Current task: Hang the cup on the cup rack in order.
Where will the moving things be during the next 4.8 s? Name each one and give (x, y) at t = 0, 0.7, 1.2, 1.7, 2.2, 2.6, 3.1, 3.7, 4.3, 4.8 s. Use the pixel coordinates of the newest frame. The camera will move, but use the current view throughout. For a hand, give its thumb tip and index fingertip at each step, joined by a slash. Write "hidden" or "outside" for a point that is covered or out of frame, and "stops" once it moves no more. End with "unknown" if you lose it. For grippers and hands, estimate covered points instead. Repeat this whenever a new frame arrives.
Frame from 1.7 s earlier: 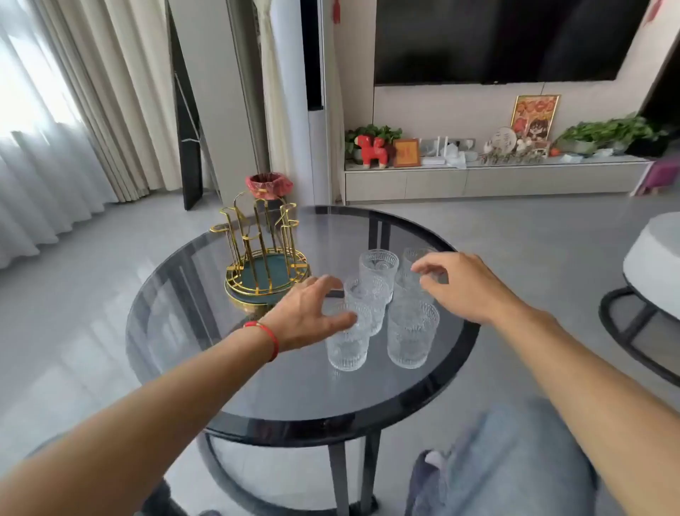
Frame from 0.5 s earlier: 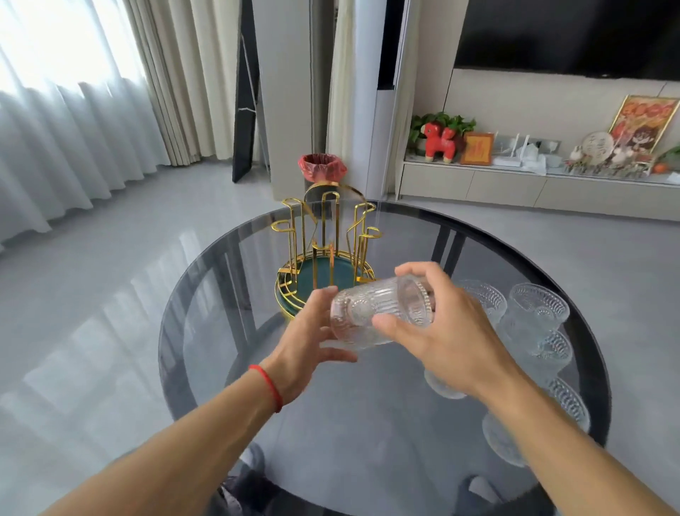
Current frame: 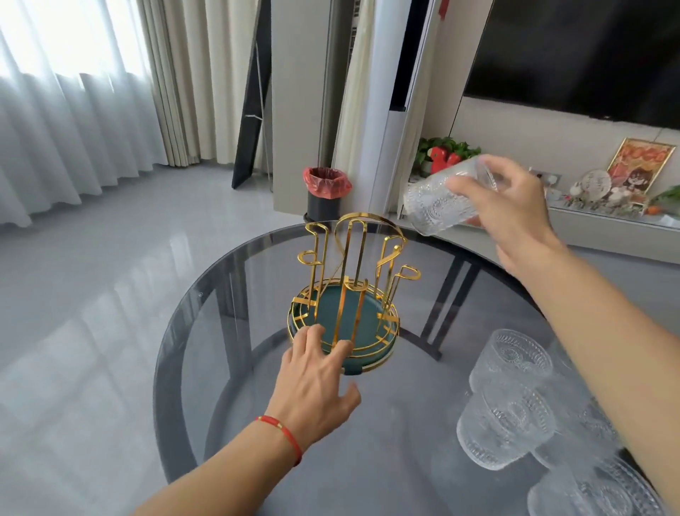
clear ribbed glass cup: (448, 197) (353, 242) (352, 246) stops
clear ribbed glass cup: (504, 425) (504, 425) (504, 425) (504, 425) (499, 419) (450, 418) (402, 370) (339, 178) (312, 248) (311, 252)
left hand: (358, 382)/(349, 341) (354, 379)/(352, 331) (351, 367)/(348, 341) (415, 406)/(413, 372) (530, 448)/(489, 359) (476, 428)/(447, 365) (375, 337)/(389, 348) (359, 392)/(363, 338) (351, 388)/(361, 334) (351, 385)/(351, 336)
right hand: (447, 179)/(471, 156) (354, 244)/(342, 211) (356, 220)/(350, 204) (476, 312)/(459, 303) (519, 381)/(522, 382) (480, 382)/(474, 376) (439, 369)/(435, 337) (344, 141)/(357, 121) (296, 243)/(296, 210) (316, 236)/(309, 205)

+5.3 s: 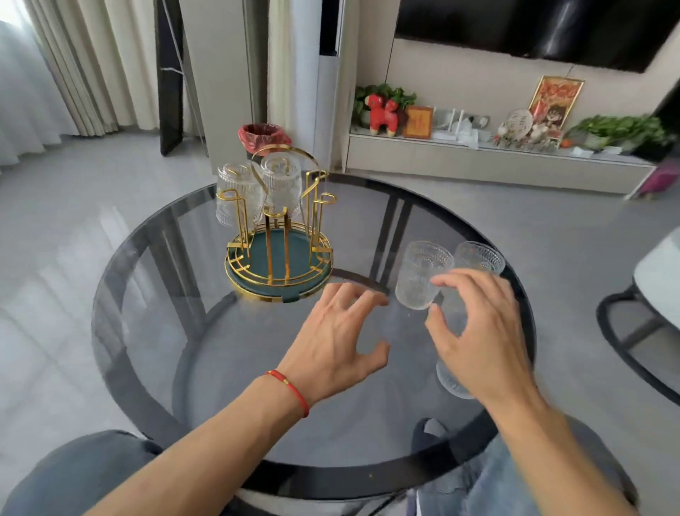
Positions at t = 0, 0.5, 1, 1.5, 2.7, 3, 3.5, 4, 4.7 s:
clear ribbed glass cup: (462, 367) (454, 359) (367, 303) (390, 217) (320, 192) stops
clear ribbed glass cup: (423, 275) (423, 275) (423, 275) (423, 275) (423, 275) (423, 275) (423, 275) (396, 282) (333, 274)
left hand: (386, 344)/(381, 304) (435, 375)/(421, 310) (364, 284)/(352, 269) (325, 291)/(321, 272) (322, 307)/(319, 282) (322, 307)/(318, 282) (342, 292)/(347, 277) (357, 317)/(353, 274) (336, 286)/(303, 260)
right hand: (436, 307)/(437, 282) (429, 390)/(470, 320) (391, 308)/(383, 288) (402, 209)/(426, 185) (321, 195)/(318, 157) (316, 202)/(317, 163) (397, 275)/(414, 235) (384, 303)/(383, 248) (353, 268)/(338, 268)

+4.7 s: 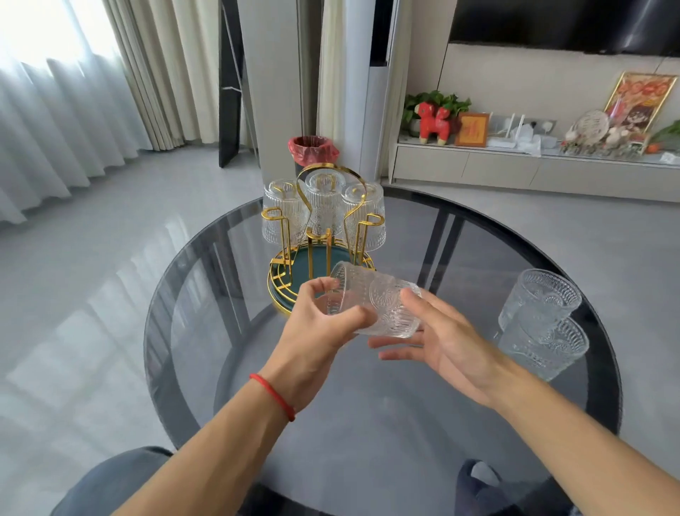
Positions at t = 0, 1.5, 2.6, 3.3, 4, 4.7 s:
clear ribbed glass cup: (374, 301) (275, 243) stops
clear ribbed glass cup: (547, 349) (547, 349) (547, 349) (455, 354) (403, 286) (363, 223)
left hand: (376, 317)/(343, 283) (350, 344)/(340, 315) (385, 332)/(389, 298) (458, 401)/(438, 307) (382, 338)/(344, 269) (362, 362)/(356, 311)
right hand: (396, 296)/(380, 293) (256, 230)/(290, 208) (491, 348)/(515, 307) (435, 381)/(458, 298) (412, 280)/(433, 254) (350, 219)/(376, 178)

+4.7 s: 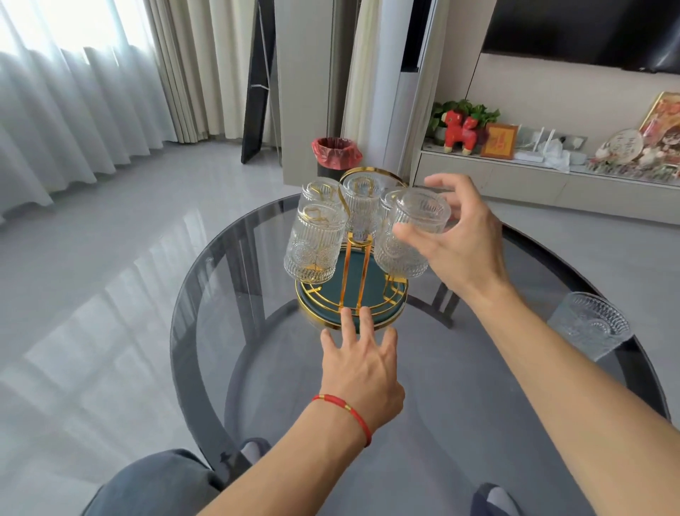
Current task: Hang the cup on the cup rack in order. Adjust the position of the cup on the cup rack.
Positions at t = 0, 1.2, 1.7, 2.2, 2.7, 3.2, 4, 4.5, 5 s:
clear ribbed glass cup: (410, 232) (408, 257) stops
clear ribbed glass cup: (585, 329) (574, 328) (526, 333) (443, 336) (439, 291) (379, 223) (359, 264) stops
left hand: (393, 376)/(388, 322) (439, 374)/(451, 322) (485, 372)/(454, 320) (447, 342)/(405, 306) (399, 320)/(391, 332) (380, 387)/(373, 346) (375, 368)/(365, 349) (386, 370)/(390, 335) (397, 369)/(396, 340)
right hand: (396, 227)/(425, 186) (546, 329)/(577, 287) (503, 350)/(533, 289) (447, 349)/(445, 286) (467, 281)/(463, 242) (369, 205)/(390, 155) (341, 256)/(355, 229) (452, 264)/(445, 236) (395, 264)/(404, 230)

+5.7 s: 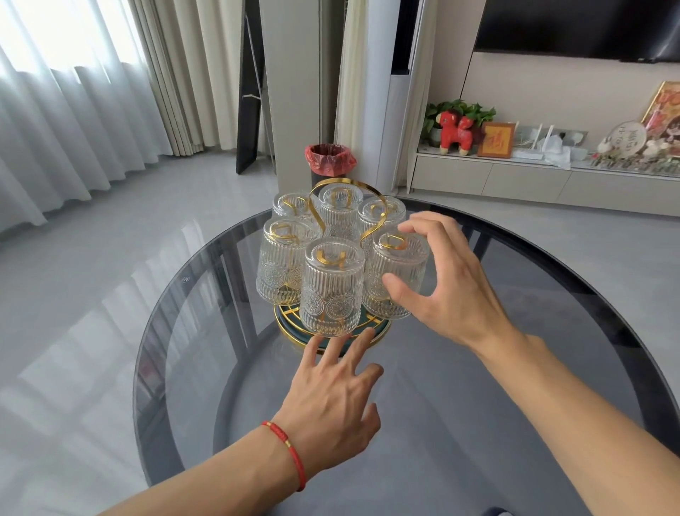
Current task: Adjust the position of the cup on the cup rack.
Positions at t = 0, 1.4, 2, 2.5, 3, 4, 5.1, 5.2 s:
clear ribbed glass cup: (381, 214) (381, 214) (382, 218) (388, 216) (386, 215) (365, 219) stops
left hand: (375, 404)/(375, 367) (382, 393)/(372, 350) (380, 391)/(373, 350) (379, 393)/(371, 353) (378, 392)/(372, 354) stops
right hand: (389, 277)/(399, 234) (411, 190)/(400, 182) (372, 205)/(383, 207) (382, 196)/(398, 203) (424, 199)/(386, 202) (344, 168)/(331, 197) (332, 155)/(327, 192) (330, 157)/(329, 190)

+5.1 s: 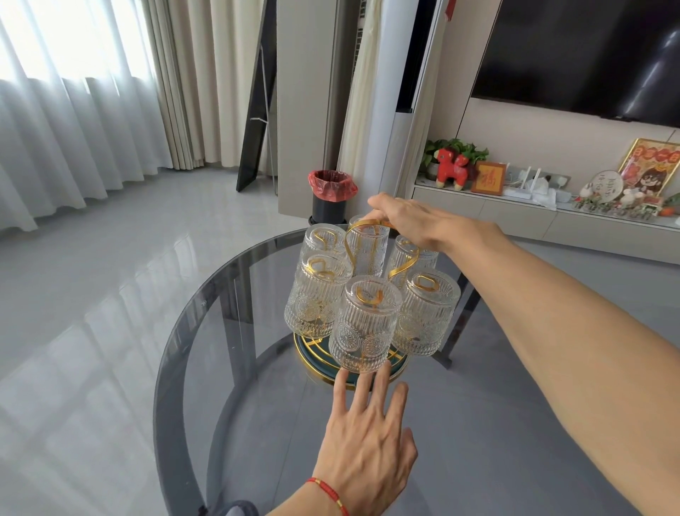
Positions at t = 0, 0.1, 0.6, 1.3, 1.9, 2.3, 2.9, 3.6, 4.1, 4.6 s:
clear ribbed glass cup: (367, 248) (366, 248) (366, 249) (357, 249) (345, 249) stops
right hand: (367, 195)/(355, 227) (365, 197)/(357, 225) (367, 195)/(352, 224) (335, 242)/(316, 242) (322, 233)/(310, 238) (332, 220)/(319, 235) (325, 221)/(311, 233) (345, 282)/(326, 258) (309, 315)/(298, 263) (304, 323)/(296, 265)

